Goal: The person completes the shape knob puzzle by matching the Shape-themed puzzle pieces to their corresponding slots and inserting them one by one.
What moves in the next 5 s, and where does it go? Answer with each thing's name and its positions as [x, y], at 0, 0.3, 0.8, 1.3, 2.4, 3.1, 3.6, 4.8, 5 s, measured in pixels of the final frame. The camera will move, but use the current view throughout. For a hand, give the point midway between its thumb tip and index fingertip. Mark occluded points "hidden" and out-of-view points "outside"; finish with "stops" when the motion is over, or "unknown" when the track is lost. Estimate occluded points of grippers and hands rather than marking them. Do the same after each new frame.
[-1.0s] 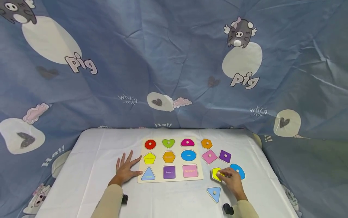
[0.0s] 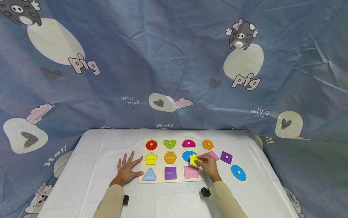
yellow pentagon puzzle piece: [195, 160] [188, 158] [178, 157] [169, 156] [152, 157] stops
right hand: [192, 159] [185, 158] [174, 156] [165, 154] [148, 157] [147, 158] [146, 159] [168, 151] [173, 149]

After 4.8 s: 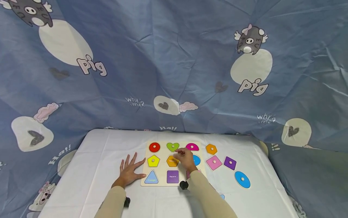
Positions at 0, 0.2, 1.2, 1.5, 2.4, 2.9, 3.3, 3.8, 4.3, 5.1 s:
orange hexagon puzzle piece: [212, 149] [212, 149] [212, 149] [212, 149] [211, 149] [211, 149] [205, 150] [200, 153] [193, 156] [184, 158]
right hand: [171, 154] [176, 152] [200, 147] [208, 146] [209, 149] [208, 148] [203, 149] [197, 152] [191, 155] [180, 158]

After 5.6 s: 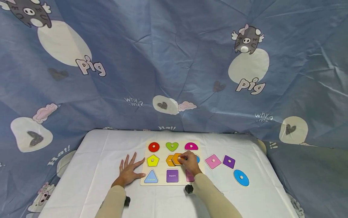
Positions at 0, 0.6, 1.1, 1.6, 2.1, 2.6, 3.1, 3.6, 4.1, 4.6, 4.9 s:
right hand: [175, 158] [170, 159] [168, 159] [168, 160] [172, 159] [187, 152] [206, 152] [223, 160] [235, 170] [239, 177] [238, 177]

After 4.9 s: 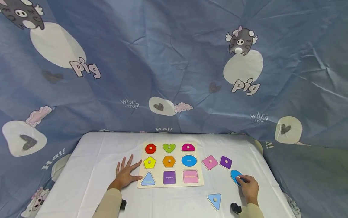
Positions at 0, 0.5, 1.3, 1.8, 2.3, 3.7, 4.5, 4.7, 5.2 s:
blue oval puzzle piece: [238, 177] [235, 176] [220, 167] [209, 163] [199, 161] [188, 160] stops
right hand: [236, 177] [234, 175] [217, 167] [206, 162] [196, 160] [184, 161] [186, 161] [189, 163] [199, 172]

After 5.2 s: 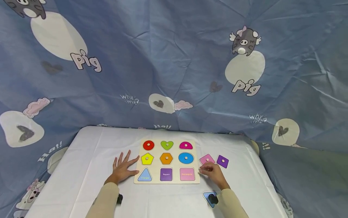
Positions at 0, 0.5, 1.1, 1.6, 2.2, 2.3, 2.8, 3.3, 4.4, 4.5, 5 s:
light blue triangle puzzle piece: [210, 199] [210, 199] [210, 199] [210, 198] [209, 197] [209, 196] [205, 188] [193, 177] [166, 169] [165, 169] [157, 171]
right hand: [196, 170] [203, 181] [206, 195] [206, 198] [206, 196] [206, 195] [201, 188] [189, 178] [162, 169] [161, 169] [153, 172]

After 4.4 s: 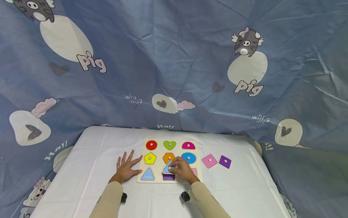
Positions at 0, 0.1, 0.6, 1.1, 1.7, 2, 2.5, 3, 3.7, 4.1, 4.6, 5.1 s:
light blue triangle puzzle piece: [169, 169] [168, 169] [160, 171] [152, 172] [148, 174] stops
right hand: [165, 168] [163, 169] [156, 171] [148, 172] [143, 174] [143, 174] [142, 175] [145, 174] [162, 165] [175, 161] [197, 157] [213, 157]

